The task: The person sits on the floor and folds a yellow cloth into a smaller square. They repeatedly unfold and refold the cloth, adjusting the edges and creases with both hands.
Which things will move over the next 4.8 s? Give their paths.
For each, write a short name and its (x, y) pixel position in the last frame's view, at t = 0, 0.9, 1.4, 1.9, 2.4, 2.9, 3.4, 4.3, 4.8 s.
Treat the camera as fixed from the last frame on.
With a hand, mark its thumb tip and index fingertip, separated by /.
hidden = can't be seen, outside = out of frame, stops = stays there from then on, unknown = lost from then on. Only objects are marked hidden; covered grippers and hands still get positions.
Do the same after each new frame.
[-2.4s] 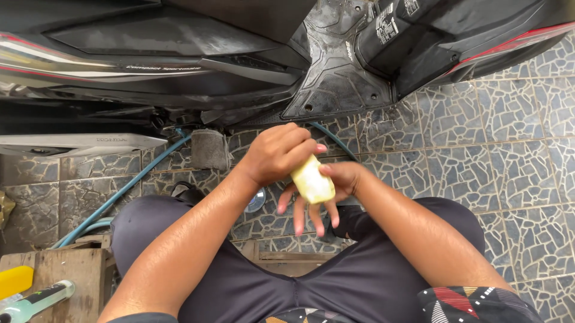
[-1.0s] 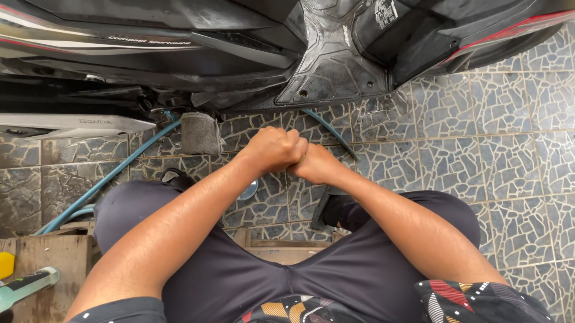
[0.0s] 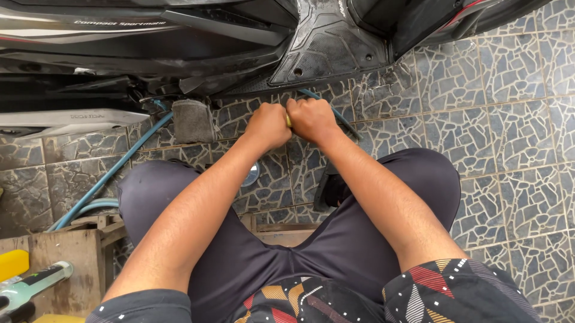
yellow cloth: (288, 120) (286, 130) (289, 114) (286, 111) (279, 124) (283, 125) (280, 113) (205, 7) outside
left hand: (287, 127)/(284, 130) (282, 144)/(277, 129) (286, 140)/(278, 95) (269, 112)/(267, 76) (267, 115)/(269, 92) (277, 116)/(259, 113) (262, 103)/(261, 93) (174, 49)/(189, 37) (77, 2)/outside
right hand: (291, 110)/(294, 109) (295, 137)/(291, 114) (288, 144)/(293, 107) (290, 131)/(288, 100) (284, 132)/(287, 91) (295, 112)/(307, 110) (296, 98)/(310, 83) (198, 29)/outside (49, 1)/outside

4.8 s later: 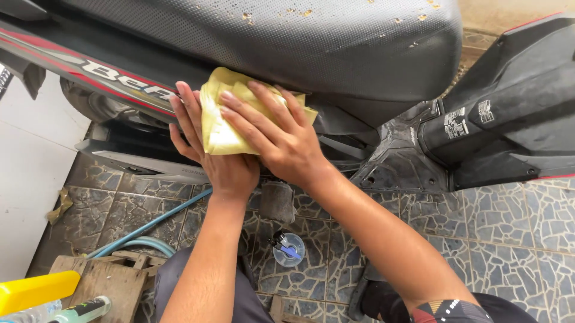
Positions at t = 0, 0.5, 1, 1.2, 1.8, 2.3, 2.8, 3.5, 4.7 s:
yellow cloth: (244, 112) (332, 130) (298, 128) (317, 133) (389, 218) (380, 235) (375, 217) (393, 221) (382, 239)
left hand: (243, 117)/(200, 90) (276, 129)/(241, 91) (278, 117)/(236, 96) (283, 127)/(243, 92) (357, 207)/(357, 181) (354, 193)/(357, 197) (335, 180)/(338, 184) (345, 188)/(345, 191) (369, 211)/(367, 209)
right hand: (245, 131)/(225, 110) (339, 145)/(333, 120) (298, 151)/(289, 119) (316, 155)/(310, 127) (410, 211)/(392, 201) (411, 233)/(405, 196) (424, 222)/(426, 212) (457, 210)/(466, 203) (405, 223)/(409, 218)

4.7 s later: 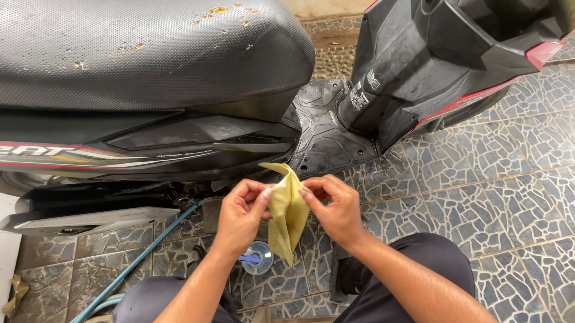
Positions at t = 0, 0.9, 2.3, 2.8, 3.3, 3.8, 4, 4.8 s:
yellow cloth: (287, 210) (280, 194) (284, 217) (285, 222) (279, 216) (286, 228) (278, 222) (306, 216)
left hand: (270, 190)/(271, 189) (214, 172)/(213, 171) (273, 196)/(273, 197) (273, 197)/(274, 198) (281, 203)/(276, 193) (272, 209)/(274, 204) (250, 192)/(251, 188) (255, 190)/(253, 180)
right hand: (300, 190)/(302, 184) (336, 160)/(338, 159) (294, 193)/(293, 187) (292, 197)/(293, 190) (297, 203)/(284, 191) (302, 227)/(293, 214) (302, 216)/(309, 211) (312, 193)/(312, 189)

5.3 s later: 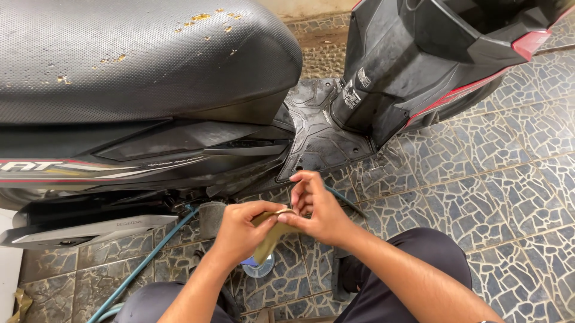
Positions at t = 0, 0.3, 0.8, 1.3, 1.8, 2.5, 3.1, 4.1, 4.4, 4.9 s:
yellow cloth: (270, 235) (253, 227) (254, 204) (278, 192) (284, 196) (283, 208) (286, 208) (283, 216) (273, 211) (281, 216)
left hand: (279, 216)/(284, 210) (251, 202)/(255, 196) (180, 183)/(178, 176) (218, 182)/(225, 176) (259, 192)/(269, 177) (271, 202)/(278, 182) (276, 204)/(283, 186) (266, 206)/(280, 200) (255, 202)/(269, 198) (247, 189)/(258, 184)
right hand: (280, 219)/(291, 181) (280, 225)/(283, 220) (319, 194)/(312, 192) (321, 172)/(318, 170) (297, 192)/(294, 185) (285, 204)/(289, 192) (284, 205)/(288, 191) (308, 202)/(314, 177) (307, 202)/(310, 192) (310, 203)/(318, 192)

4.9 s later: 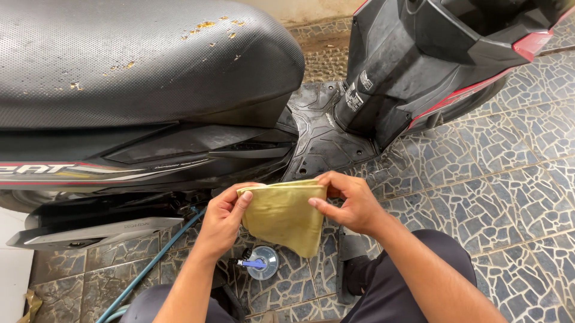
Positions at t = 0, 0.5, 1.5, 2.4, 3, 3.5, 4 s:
yellow cloth: (284, 215) (284, 203) (279, 202) (284, 201) (279, 219) (284, 222) (280, 218)
left hand: (250, 189)/(260, 184) (251, 193)/(263, 183) (248, 191)/(249, 172) (260, 203)/(259, 180) (256, 208)/(255, 213) (256, 212)/(260, 198) (252, 204)/(264, 198)
right hand: (312, 202)/(320, 192) (314, 178)/(314, 167) (310, 204)/(304, 177) (312, 196)/(308, 173) (314, 200)/(317, 210) (317, 206)/(325, 220) (318, 200)/(308, 164)

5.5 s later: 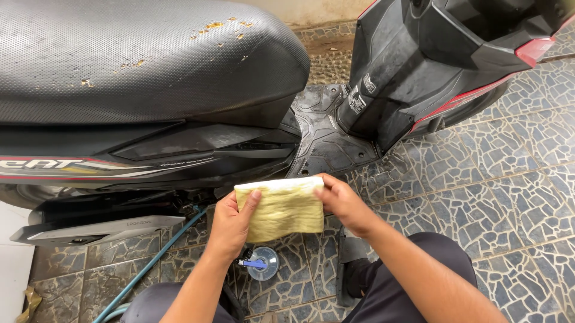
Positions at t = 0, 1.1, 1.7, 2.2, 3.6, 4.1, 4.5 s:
yellow cloth: (281, 208) (290, 238) (294, 215) (286, 205) (285, 195) (285, 198) (286, 205)
left hand: (261, 189)/(262, 195) (286, 210)/(284, 219) (276, 210)/(279, 204) (266, 197)/(268, 186) (284, 216)/(278, 180) (278, 213)/(275, 184) (278, 214)/(278, 190)
right hand: (314, 190)/(300, 184) (293, 210)/(299, 215) (309, 195)/(315, 206) (301, 196)/(299, 187) (296, 215)/(298, 166) (298, 217)/(297, 175) (297, 220)/(298, 192)

